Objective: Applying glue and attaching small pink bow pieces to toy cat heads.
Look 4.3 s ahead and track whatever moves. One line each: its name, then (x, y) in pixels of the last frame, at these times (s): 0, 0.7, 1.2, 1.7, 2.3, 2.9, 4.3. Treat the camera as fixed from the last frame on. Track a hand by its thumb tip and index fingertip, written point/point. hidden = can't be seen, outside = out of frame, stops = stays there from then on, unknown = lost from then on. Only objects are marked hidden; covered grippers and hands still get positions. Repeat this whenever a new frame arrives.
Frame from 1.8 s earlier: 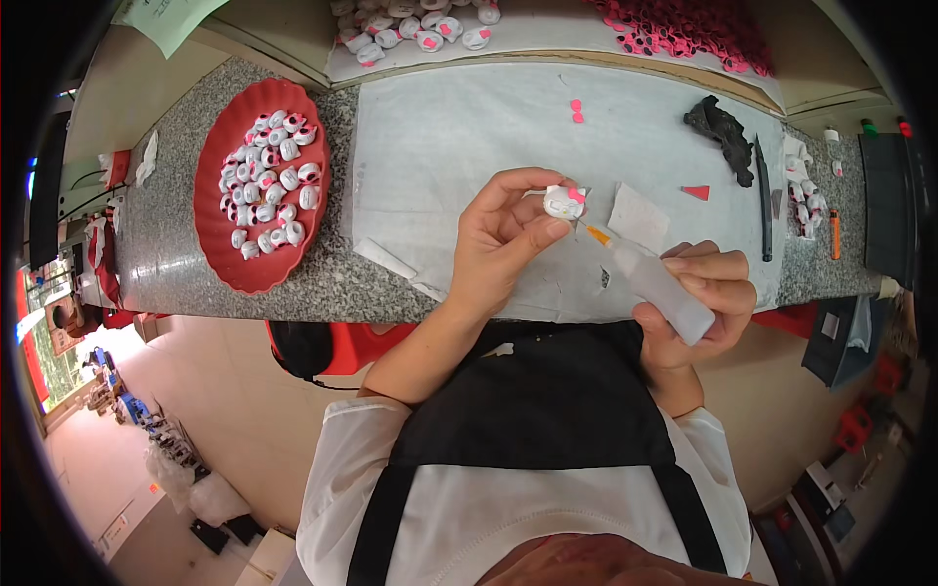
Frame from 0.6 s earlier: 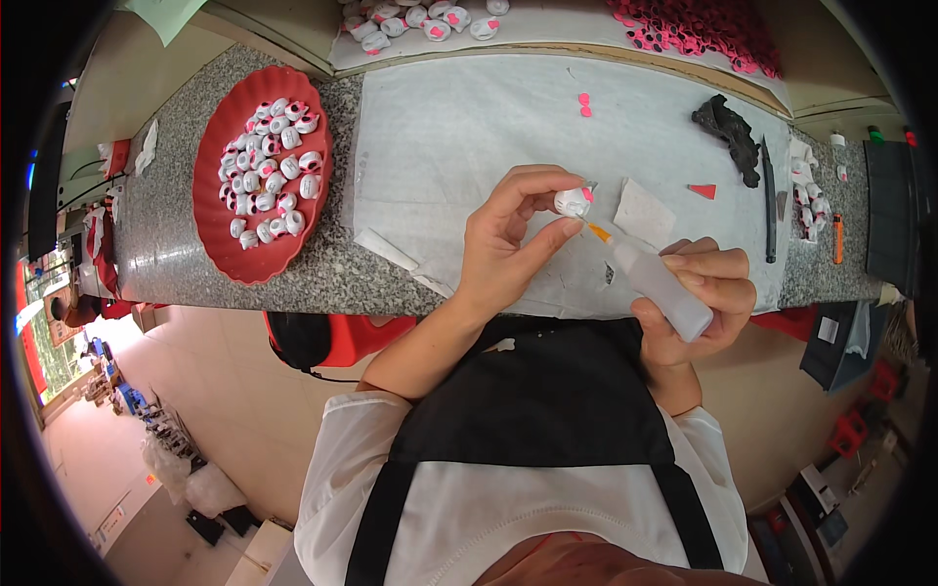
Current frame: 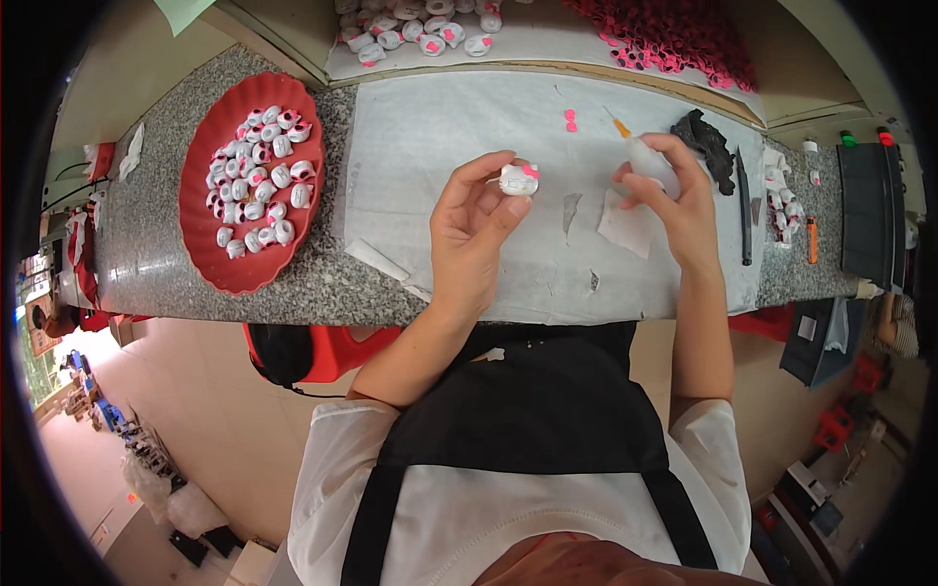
translucent glue bottle with orange nozzle: (651, 166) (615, 133) (637, 128) (629, 115) (653, 225) (635, 226) (628, 233)
white toy cat head: (519, 179) (519, 181) (537, 183) (524, 182) (557, 200) (565, 212) (575, 228)
small pink and black bow piece: (570, 120) (597, 155) (567, 82) (585, 111) (585, 227) (571, 223) hidden
left hand: (527, 203)/(510, 156) (526, 206)/(511, 160) (543, 210)/(531, 164) (528, 205)/(513, 161) (558, 222)/(554, 179) (565, 233)/(567, 194) (565, 248)/(569, 211)
right hand: (628, 178)/(643, 153) (601, 144)/(608, 129) (610, 131)/(617, 127) (596, 120)/(598, 112) (601, 229)/(611, 219) (587, 227)/(597, 218) (582, 244)/(578, 210)

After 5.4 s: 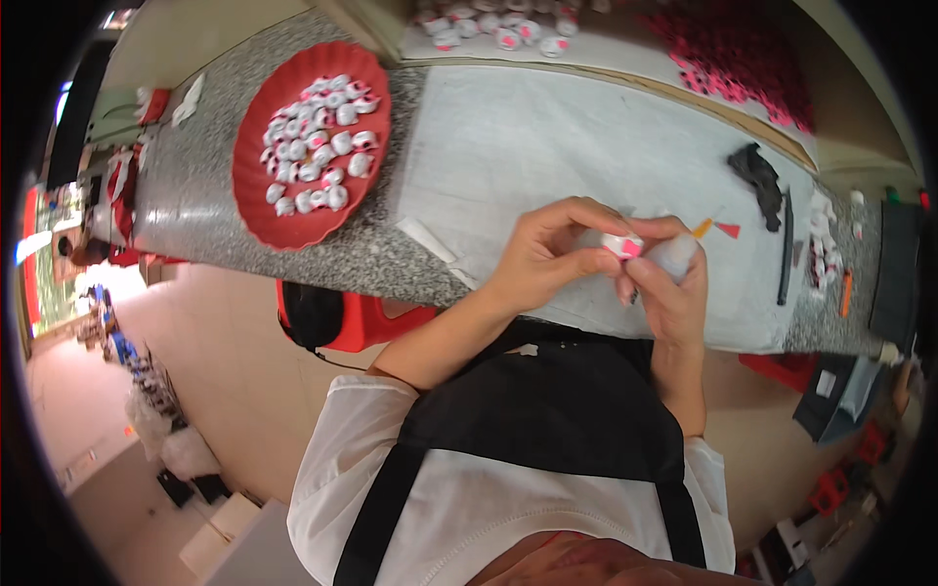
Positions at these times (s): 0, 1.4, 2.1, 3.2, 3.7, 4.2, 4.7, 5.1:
translucent glue bottle with orange nozzle: (673, 255) (722, 257) (713, 299) (699, 307) (696, 307) (693, 308) (731, 213) (692, 76)
white toy cat head: hidden (612, 167) (621, 214) (621, 216) (622, 222) (619, 219) (592, 198) (594, 200)
left hand: (614, 260)/(623, 231) (607, 177)/(621, 157) (619, 238)/(621, 187) (619, 239)/(622, 190) (621, 248)/(624, 197) (619, 242)/(625, 200) (595, 221)/(590, 176) (596, 224)/(597, 180)
right hand: (632, 265)/(628, 228) (719, 263)/(720, 221) (674, 315)/(734, 290) (654, 313)/(721, 296) (648, 312)/(716, 296) (654, 322)/(708, 295) (710, 212)/(735, 199) (685, 79)/(698, 67)

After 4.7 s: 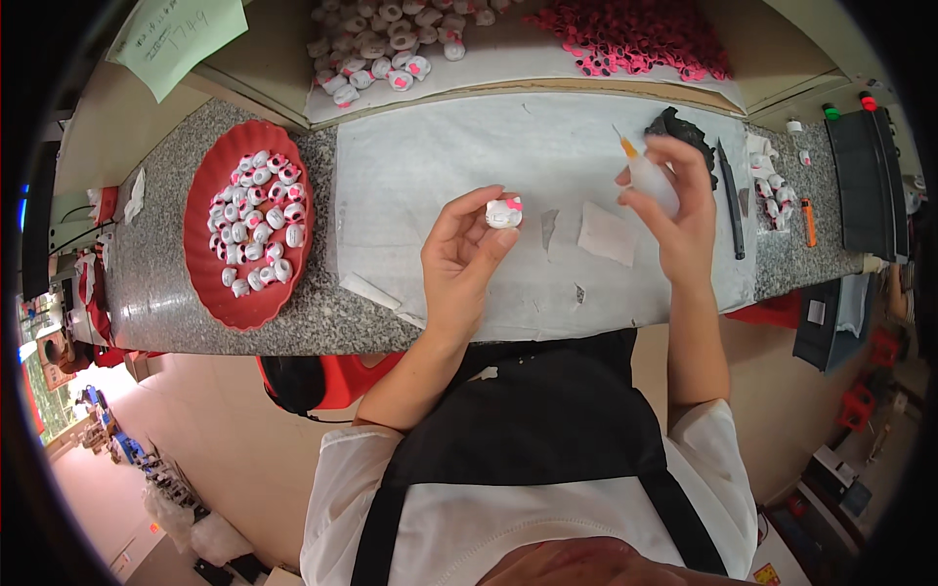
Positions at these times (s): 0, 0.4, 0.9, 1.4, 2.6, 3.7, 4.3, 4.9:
translucent glue bottle with orange nozzle: (652, 185) (588, 57) (668, 166) (661, 226) (619, 250) (611, 251) (611, 241) (616, 239)
white toy cat head: (504, 212) (507, 213) (542, 209) (536, 219) (548, 237) (562, 246) (560, 243) (560, 232)
small pink and black bow piece: hidden hidden (614, 161) (597, 230) (553, 249) hidden (562, 256) (563, 247)
left hand: (512, 234)/(498, 191) (515, 237)/(505, 193) (549, 230)/(540, 185) (544, 243)/(536, 200) (549, 258)/(547, 218) (551, 264)/(558, 230) (547, 256)/(552, 222) unknown
right hand: (629, 190)/(653, 169) (582, 62)/(593, 46) (620, 171)/(614, 147) (611, 230)/(620, 222) (576, 251)/(592, 225) (570, 262)/(565, 227) (571, 255)/(564, 220) (577, 244)/(566, 218)

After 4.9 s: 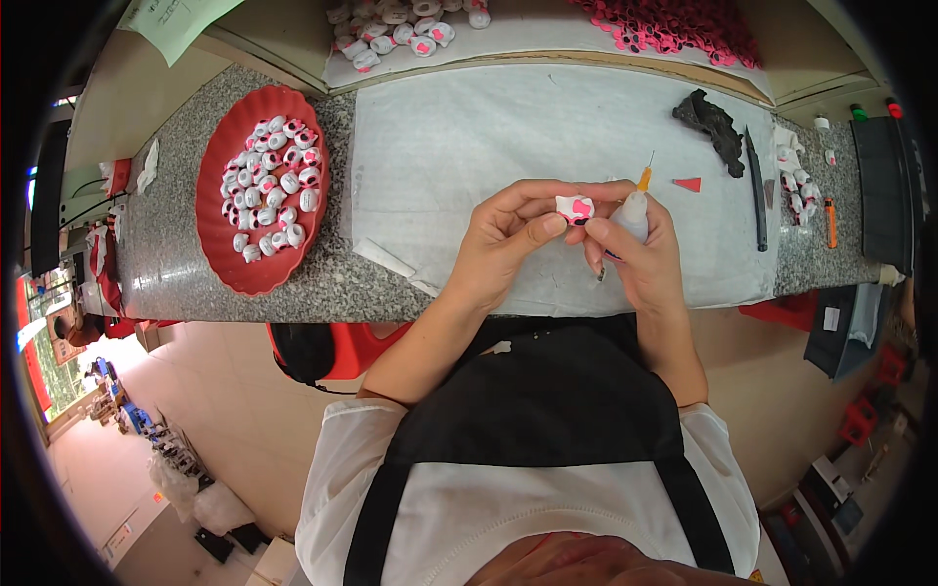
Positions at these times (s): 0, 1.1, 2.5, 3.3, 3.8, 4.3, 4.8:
translucent glue bottle with orange nozzle: (632, 217) (624, 209) (668, 247) (647, 269) (649, 269) (645, 273) (637, 273)
white toy cat head: hidden (472, 21) (548, 190) (549, 193) (549, 193) (551, 193) (554, 200)
right hand: (592, 221)/(582, 194) (589, 214)/(583, 177) (640, 259)/(692, 229) (605, 288)/(663, 254) (610, 292)/(667, 257) (605, 292)/(663, 259) (597, 292)/(656, 256)

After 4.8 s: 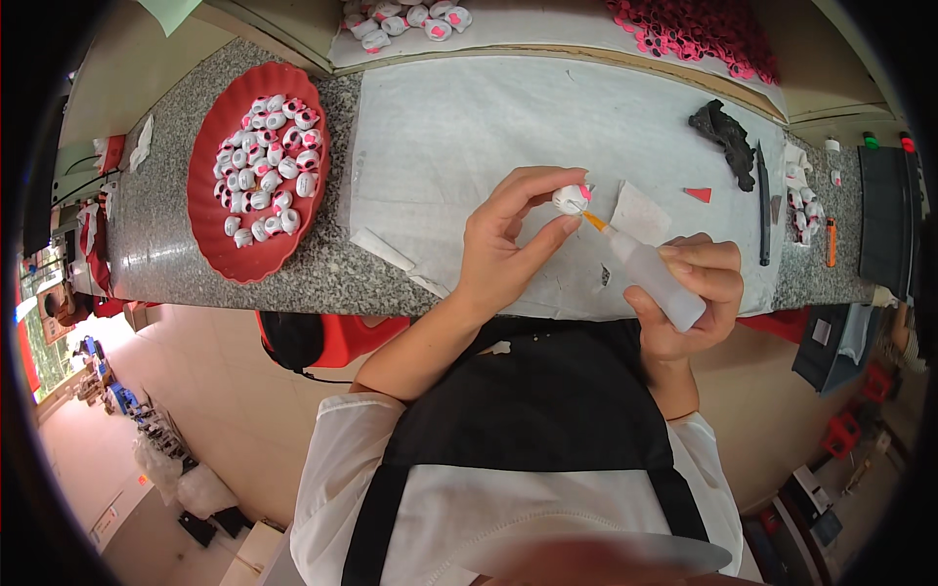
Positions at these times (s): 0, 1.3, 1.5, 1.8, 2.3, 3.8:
translucent glue bottle with orange nozzle: (655, 281) (622, 16) (623, 26) (668, 45) (646, 188) (633, 230)
white toy cat head: (572, 198) (541, 173) (547, 173) (543, 177) (568, 193) (579, 207)
small pink and black bow piece: hidden hidden hidden (614, 29) (586, 182) (583, 223)
left hand: (570, 222)/(576, 174) (550, 198)/(539, 147) (551, 199)/(541, 145) (550, 201)/(538, 149) (567, 220)/(565, 166) (568, 225)/(575, 188)
right hand: (613, 297)/(675, 266) (624, 29)/(632, 14) (633, 39)/(630, 14) (631, 52)/(628, 42) (599, 182)/(603, 176) (586, 234)/(592, 191)

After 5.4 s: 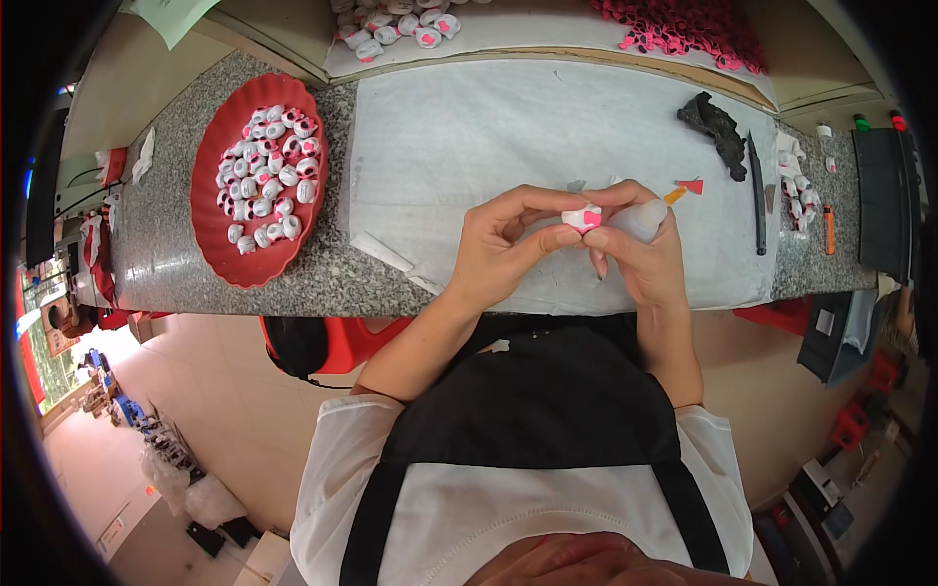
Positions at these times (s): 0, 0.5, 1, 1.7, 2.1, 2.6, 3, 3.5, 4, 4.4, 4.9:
translucent glue bottle with orange nozzle: (639, 221) (694, 216) (635, 216) (701, 217) (688, 231) (670, 231) (618, 218) (645, 233) (661, 230) (674, 224) (718, 227)
white toy cat head: (582, 218) (551, 185) (555, 190) (559, 184) (364, 163) hidden hidden hidden hidden hidden hidden
white toy cat head: hidden hidden hidden hidden hidden hidden hidden hidden outside (542, 173) (550, 192)
small pink and black bow piece: (583, 230) (559, 196) (561, 196) (564, 196) hidden hidden hidden hidden hidden hidden hidden
small white tissue square: hidden (633, 213) (572, 190) (653, 201) (641, 201) (634, 188) stops
left hand: (572, 239)/(576, 204) (550, 201)/(551, 171) (553, 203)/(550, 173) (553, 194)/(565, 164) (373, 171)/(352, 146) outside outside outside (562, 7)/outside (535, 167)/(543, 148) (555, 212)/(552, 171)
right hand: (591, 235)/(589, 201) (642, 210)/(646, 187) (593, 202)/(597, 189) (669, 200)/(680, 189) (653, 212)/(669, 195) (644, 214)/(656, 200) (608, 225)/(622, 200) (623, 228)/(632, 213) (637, 220)/(653, 196) (660, 237)/(668, 193) (716, 236)/(726, 209)

